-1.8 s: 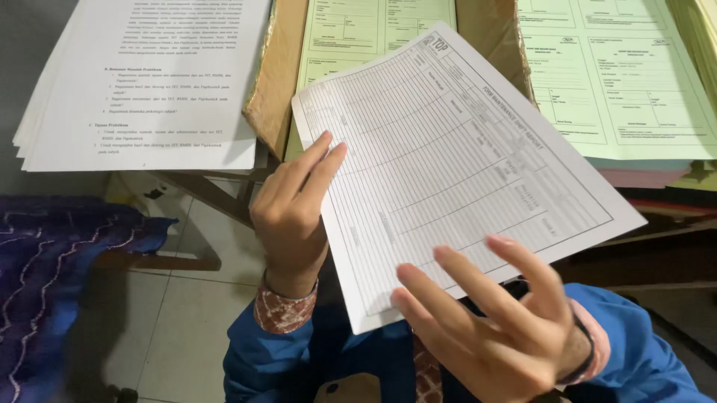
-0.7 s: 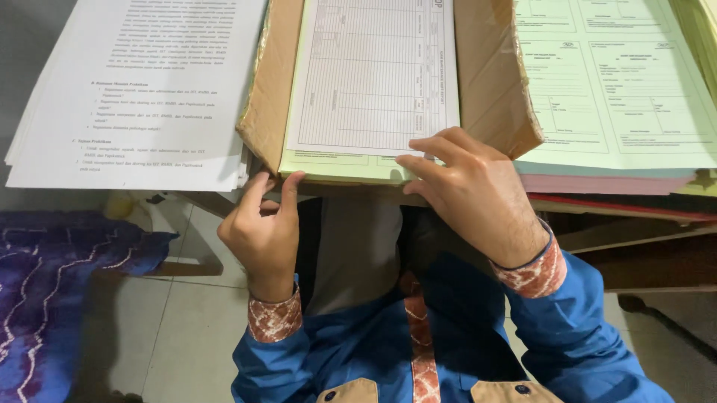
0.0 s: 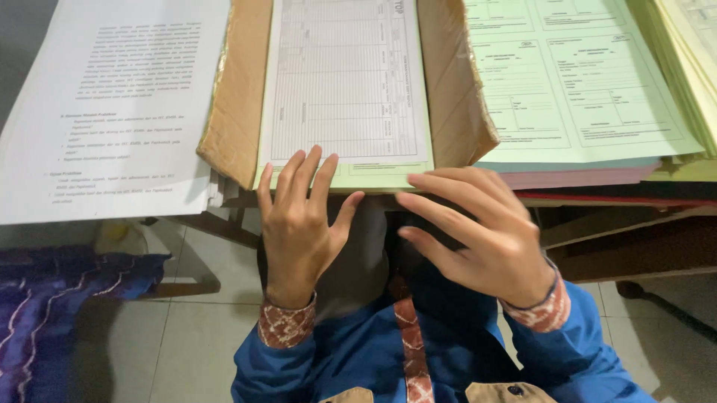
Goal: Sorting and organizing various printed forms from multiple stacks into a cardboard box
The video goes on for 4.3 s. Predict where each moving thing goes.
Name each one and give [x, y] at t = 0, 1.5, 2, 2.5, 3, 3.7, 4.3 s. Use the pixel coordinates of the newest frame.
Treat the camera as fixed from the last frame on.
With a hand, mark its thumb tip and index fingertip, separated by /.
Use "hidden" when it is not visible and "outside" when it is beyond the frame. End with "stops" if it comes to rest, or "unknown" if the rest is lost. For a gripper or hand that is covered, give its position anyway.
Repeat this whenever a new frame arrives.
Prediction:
yellow grid table form: [697, 50] outside outside outside [499, 87] [356, 130] [361, 122]
left hand: [360, 188]/[335, 158] outside outside outside [344, 209]/[345, 217] [264, 228]/[258, 223] [370, 178]/[376, 163]
right hand: [400, 226]/[401, 199] outside outside outside [579, 187]/[575, 194] [457, 214]/[449, 215] [466, 165]/[451, 170]

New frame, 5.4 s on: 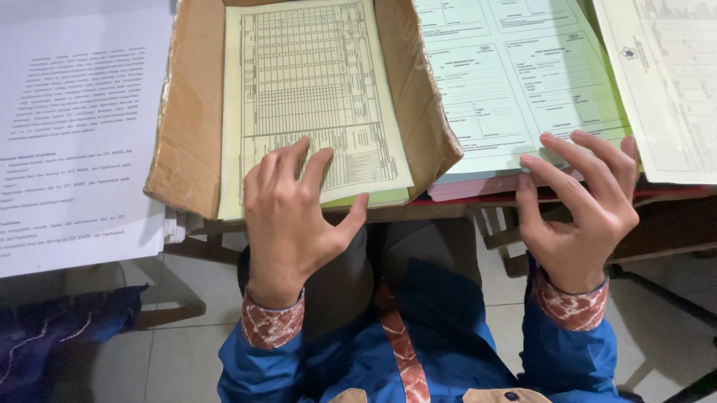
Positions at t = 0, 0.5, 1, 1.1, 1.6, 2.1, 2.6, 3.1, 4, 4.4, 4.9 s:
yellow grid table form: [314, 101] [319, 104] [318, 110] [316, 115] [316, 115] [316, 115] [316, 115] hidden hidden hidden hidden
green four-panel form: [510, 56] [510, 56] [514, 61] [510, 61] [524, 62] [461, 106] [288, 143] [268, 118] [235, 139] stops
white printed text page: [67, 129] [67, 129] [67, 129] [67, 129] [67, 129] [67, 129] [67, 129] [67, 129] [67, 129] [74, 147] [210, 126]
left hand: [365, 195]/[328, 154] [379, 203]/[351, 164] [393, 221]/[371, 188] [407, 225]/[389, 195] [543, 143]/[575, 128] [465, 209]/[454, 217] [214, 241]/[234, 238] [226, 242]/[167, 228] [28, 282]/outside outside [164, 342]/[173, 322]
right hand: [527, 166]/[521, 162] [560, 156]/[541, 155] [547, 155]/[537, 163] [552, 155]/[549, 166] [585, 158]/[593, 173] [561, 198]/[554, 206] [401, 229]/[383, 234] [370, 213]/[362, 204] [352, 209]/[351, 215] [388, 215]/[388, 218] [340, 258]/[350, 242]

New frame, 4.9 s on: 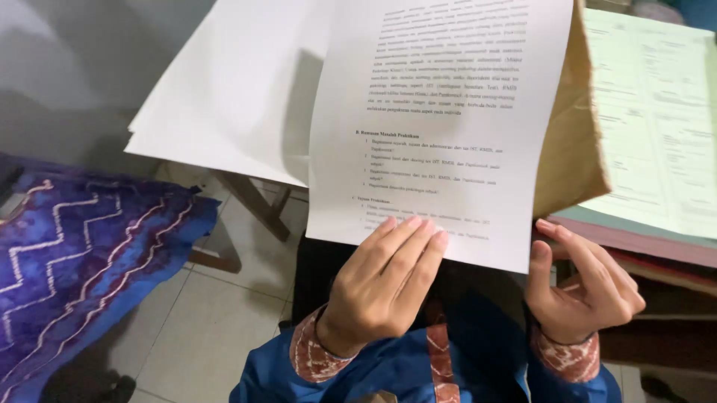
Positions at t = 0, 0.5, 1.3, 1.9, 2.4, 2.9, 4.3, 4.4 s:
white printed text page: [437, 112] [440, 112] [444, 44] stops
yellow form with logo: outside outside outside outside outside [589, 198] [441, 206] [437, 200]
left hand: [435, 248]/[444, 236] [464, 193]/[476, 181] [518, 198]/[536, 186] outside [712, 222]/[702, 239] [466, 229]/[492, 118] [376, 113]/[415, 73] [394, 120]/[442, 79]
right hand: [546, 234]/[553, 226] [529, 224]/[533, 217] outside outside outside outside [555, 278]/[521, 275] [535, 296]/[516, 283]

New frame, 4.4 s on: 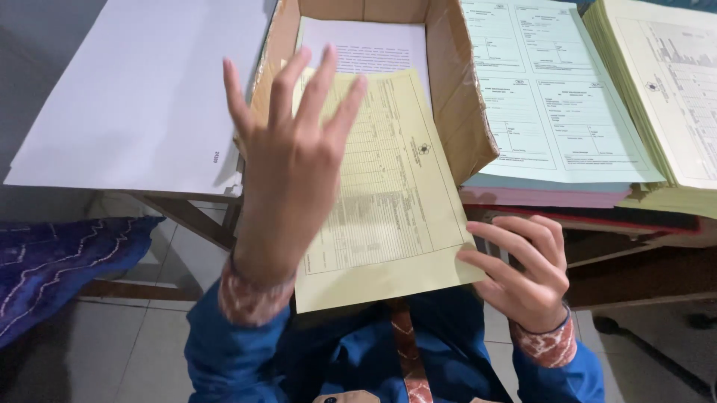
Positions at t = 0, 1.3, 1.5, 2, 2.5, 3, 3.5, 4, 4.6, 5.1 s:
yellow form with logo: [375, 190] [377, 111] [386, 101] [375, 96] [375, 96] [375, 96] [375, 96] [375, 96] hidden hidden
green four-panel form: [543, 84] [543, 84] [543, 84] [543, 84] [574, 84] [575, 145] [448, 103] [407, 113] [415, 87] [410, 94]
left hand: [326, 119]/[361, 74] [329, 189]/[350, 169] [347, 192]/[338, 170] [368, 204]/[348, 178] [450, 218]/[450, 201] [575, 215]/[548, 220] [346, 208]/[355, 209] [325, 200]/[338, 175] [312, 194]/[273, 182] [238, 204]/[221, 179]
right hand: [475, 266]/[460, 257] [434, 206]/[443, 201] [449, 191]/[457, 191] [544, 188]/[545, 172] [576, 170]/[567, 168] [596, 249]/[579, 236] [529, 217]/[476, 210] [441, 214]/[443, 192] [437, 196]/[432, 187] [440, 188]/[436, 188]

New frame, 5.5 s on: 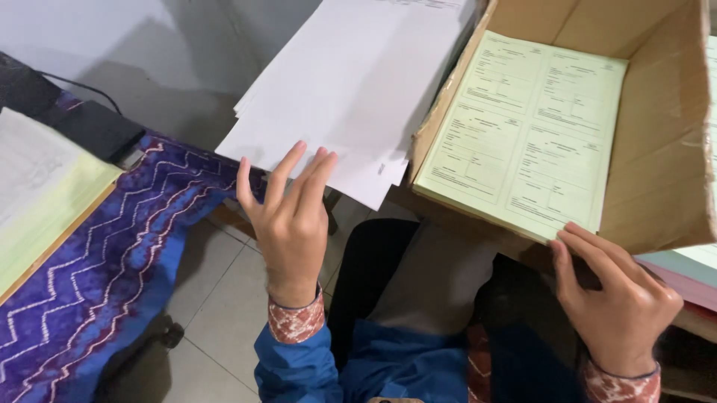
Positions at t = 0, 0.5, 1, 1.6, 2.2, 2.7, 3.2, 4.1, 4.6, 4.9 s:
blank white sheet: [353, 90] [422, 118] [503, 187] [526, 167] [540, 126] [570, 53] stops
left hand: [320, 166]/[336, 155] [443, 212]/[444, 218] [528, 309]/[535, 306] [504, 285]/[514, 280] [512, 228]/[521, 209] [486, 258]/[470, 213] [526, 321]/[533, 293] [709, 338]/outside [530, 210]/[541, 182] [613, 329]/[614, 340]
right hand: [558, 229]/[561, 233] [559, 238]/[565, 225] [561, 316]/[557, 315] [535, 324]/[533, 325] [567, 266]/[551, 260] outside outside outside outside [664, 397]/[656, 374]

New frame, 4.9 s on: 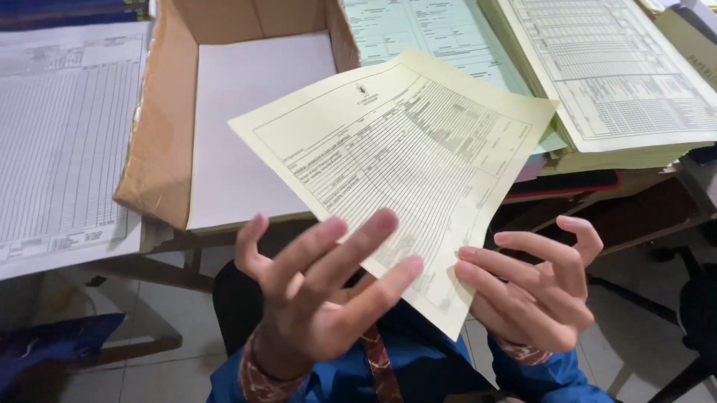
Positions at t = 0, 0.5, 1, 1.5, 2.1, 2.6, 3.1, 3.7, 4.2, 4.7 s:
yellow form with logo: [403, 168] [373, 160] [363, 184] [280, 177] [274, 138] [273, 130] [266, 136] stops
green four-panel form: [431, 31] [431, 31] [431, 31] [431, 31] [431, 31] [431, 31] [442, 96] [448, 101] [445, 102] [486, 101]
left hand: [416, 256]/[418, 265] [319, 227]/[317, 236] [264, 205]/[268, 197] [263, 272]/[236, 237] [241, 249]/[194, 232] [215, 237]/[193, 238] [336, 271]/[334, 260] [420, 225]/[413, 193] [419, 216]/[411, 175] [407, 216]/[390, 170]
right hand: [467, 281]/[458, 267] [511, 194]/[514, 193] [395, 290]/[406, 296] [278, 287]/[269, 280] [352, 210]/[334, 200] [351, 230]/[342, 231] [481, 192]/[459, 181] [489, 195]/[457, 185] [475, 186]/[481, 179] [550, 149]/[537, 173]

